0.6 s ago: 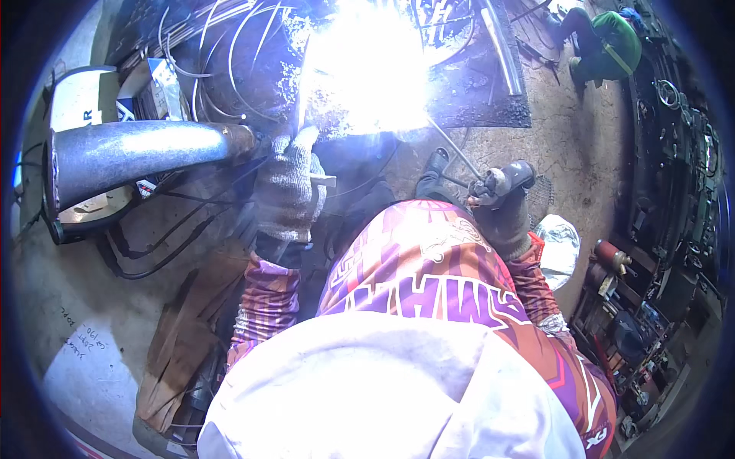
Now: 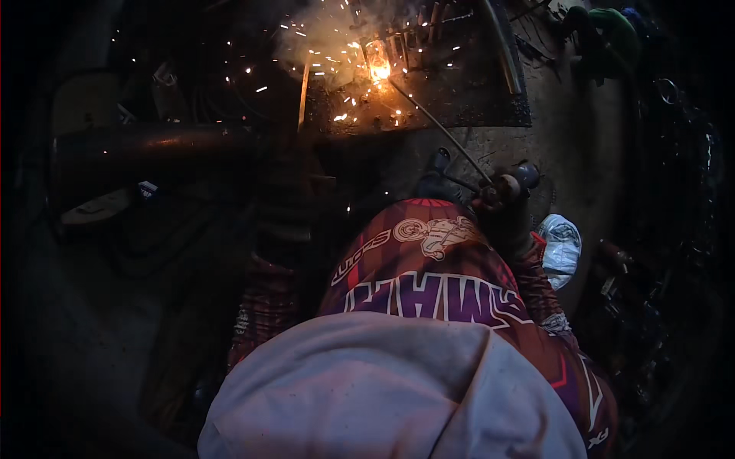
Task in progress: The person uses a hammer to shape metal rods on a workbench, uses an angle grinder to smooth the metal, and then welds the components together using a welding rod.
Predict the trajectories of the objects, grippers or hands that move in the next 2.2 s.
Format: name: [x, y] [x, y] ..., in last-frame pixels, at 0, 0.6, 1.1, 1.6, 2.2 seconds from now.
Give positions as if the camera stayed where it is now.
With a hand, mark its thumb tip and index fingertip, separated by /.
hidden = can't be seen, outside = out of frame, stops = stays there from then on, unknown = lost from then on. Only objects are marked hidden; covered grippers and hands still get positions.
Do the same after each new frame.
thin welding rod: [442, 130] [437, 132] [436, 129] [454, 150] [434, 135]
right hand: [472, 194]/[479, 182] [471, 199]/[480, 181] [470, 194]/[482, 178] [481, 177]/[479, 184] [461, 204]/[475, 180]

